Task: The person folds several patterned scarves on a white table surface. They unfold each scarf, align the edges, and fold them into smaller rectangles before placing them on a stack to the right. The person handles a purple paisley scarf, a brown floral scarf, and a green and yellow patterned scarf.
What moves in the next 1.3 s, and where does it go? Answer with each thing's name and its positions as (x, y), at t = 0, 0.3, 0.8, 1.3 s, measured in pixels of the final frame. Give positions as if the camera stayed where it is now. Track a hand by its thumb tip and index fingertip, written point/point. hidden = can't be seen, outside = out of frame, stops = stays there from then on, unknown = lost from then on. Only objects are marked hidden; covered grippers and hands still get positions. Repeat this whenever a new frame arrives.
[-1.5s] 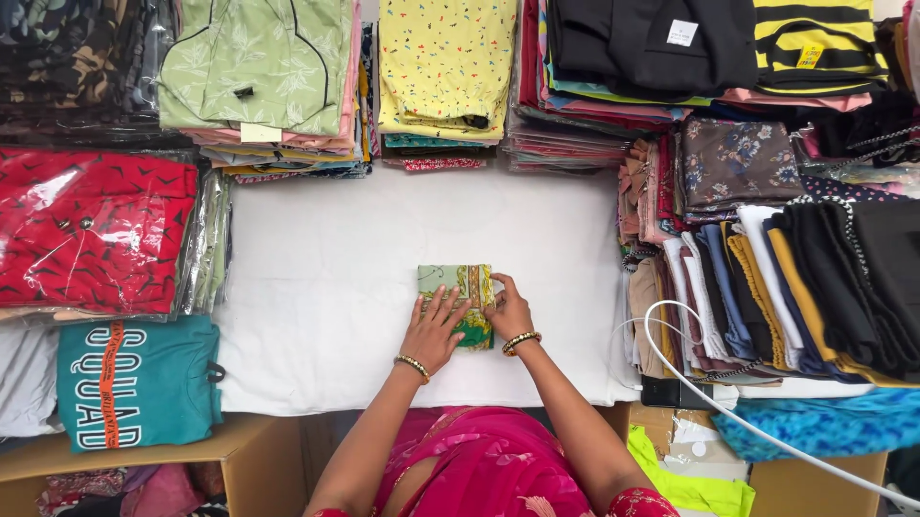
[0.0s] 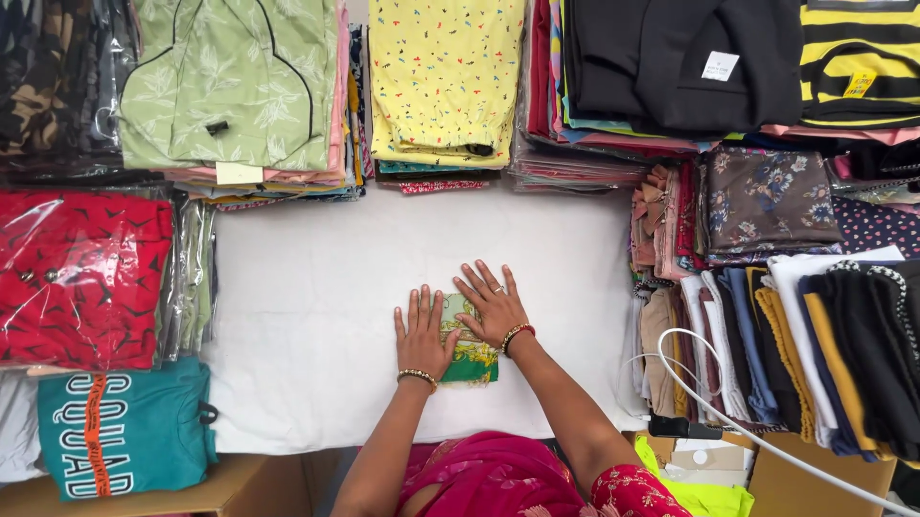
green and yellow patterned scarf: (461, 337) (459, 335) (447, 332) (436, 360)
left hand: (458, 328)/(437, 291) (459, 326)/(438, 287) (438, 341)/(442, 328) (428, 354)/(424, 339)
right hand: (456, 316)/(454, 279) (458, 310)/(456, 274) (457, 313)/(465, 290) (475, 384)/(473, 368)

